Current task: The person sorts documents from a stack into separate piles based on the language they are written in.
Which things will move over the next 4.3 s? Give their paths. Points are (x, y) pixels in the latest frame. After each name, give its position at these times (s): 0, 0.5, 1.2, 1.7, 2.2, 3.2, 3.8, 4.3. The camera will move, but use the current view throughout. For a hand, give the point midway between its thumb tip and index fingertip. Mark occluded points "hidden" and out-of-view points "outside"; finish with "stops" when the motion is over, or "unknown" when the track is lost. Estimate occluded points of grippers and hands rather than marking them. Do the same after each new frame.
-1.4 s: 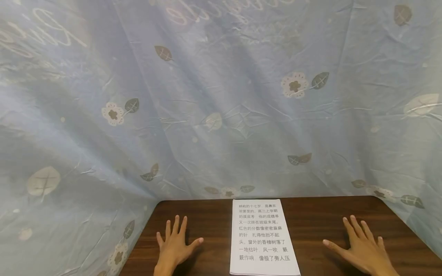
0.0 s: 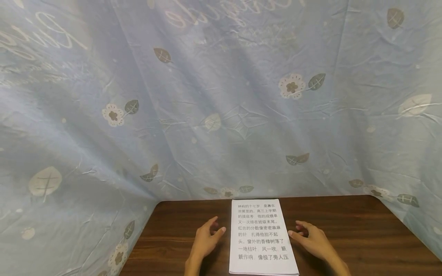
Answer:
left hand: (221, 221) (228, 223) (232, 229) stops
right hand: (292, 226) (287, 226) (286, 233) (285, 233) (284, 232) (283, 234) (283, 230) (284, 229)

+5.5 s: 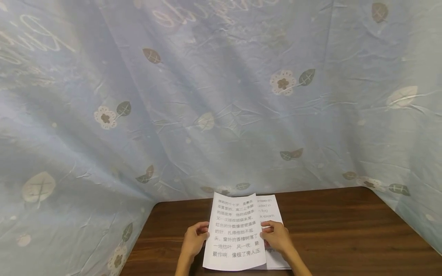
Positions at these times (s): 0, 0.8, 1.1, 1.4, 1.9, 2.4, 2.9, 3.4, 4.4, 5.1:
white sheet with Chinese text: (234, 230) (213, 233) (205, 235) (200, 236) (194, 240) stops
left hand: (209, 228) (186, 235) (177, 237) (172, 240) (167, 243) (168, 241) (168, 242) (168, 242) (195, 228) (223, 221)
right hand: (260, 229) (240, 233) (231, 236) (225, 238) (219, 241) (219, 239) (219, 240) (219, 240) (245, 232) (270, 226)

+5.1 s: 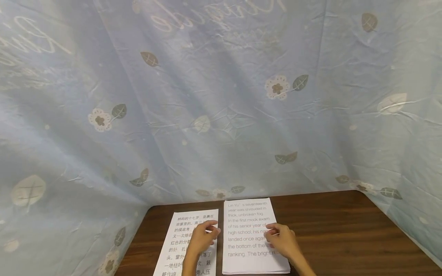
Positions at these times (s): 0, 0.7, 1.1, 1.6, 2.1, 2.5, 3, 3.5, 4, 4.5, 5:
white sheet with English text: (252, 232) (252, 232) (252, 232) (251, 231) (251, 231) (251, 231) (251, 232) (251, 232) (252, 230) (262, 229) (283, 231)
left hand: (218, 225) (222, 225) (223, 228) (225, 230) (225, 230) (225, 229) (225, 230) (225, 230) (225, 228) (234, 227) (254, 227)
right hand: (265, 230) (278, 229) (278, 230) (276, 233) (276, 233) (275, 231) (275, 231) (276, 232) (277, 229) (289, 229) (310, 231)

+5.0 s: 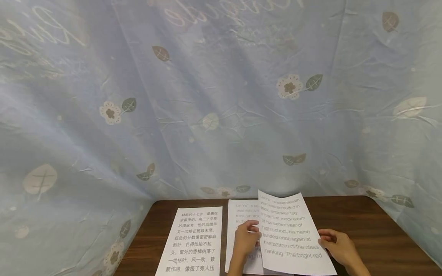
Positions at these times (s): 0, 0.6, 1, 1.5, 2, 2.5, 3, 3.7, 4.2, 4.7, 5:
white sheet with English text: (289, 232) (309, 235) (318, 235) (325, 236) (327, 237) (327, 239) (327, 238) stops
left hand: (259, 227) (279, 228) (287, 230) (294, 233) (298, 236) (298, 236) (297, 235) (270, 229) (242, 225) (225, 223) (223, 222)
right hand: (316, 234) (338, 239) (347, 241) (355, 243) (358, 245) (358, 246) (360, 245) (331, 233) (300, 227) (279, 224) (278, 224)

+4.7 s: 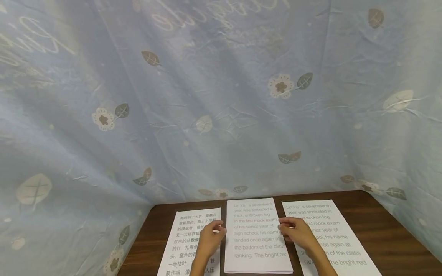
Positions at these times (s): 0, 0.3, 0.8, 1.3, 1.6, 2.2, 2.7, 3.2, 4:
left hand: (224, 224) (221, 223) (223, 225) (226, 228) (226, 229) stops
right hand: (278, 223) (276, 223) (279, 224) (280, 227) (280, 230) stops

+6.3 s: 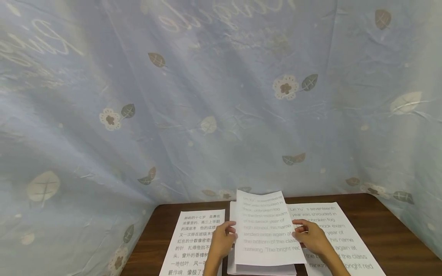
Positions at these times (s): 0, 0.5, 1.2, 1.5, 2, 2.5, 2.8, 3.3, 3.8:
white sheet with English text: (264, 228) (288, 230) (313, 233) (320, 233) (330, 234) stops
left hand: (236, 228) (259, 228) (282, 232) (290, 234) (299, 236) (300, 237) (302, 237) (302, 238) (299, 234)
right hand: (291, 227) (315, 229) (343, 237) (350, 237) (361, 238) (361, 239) stops

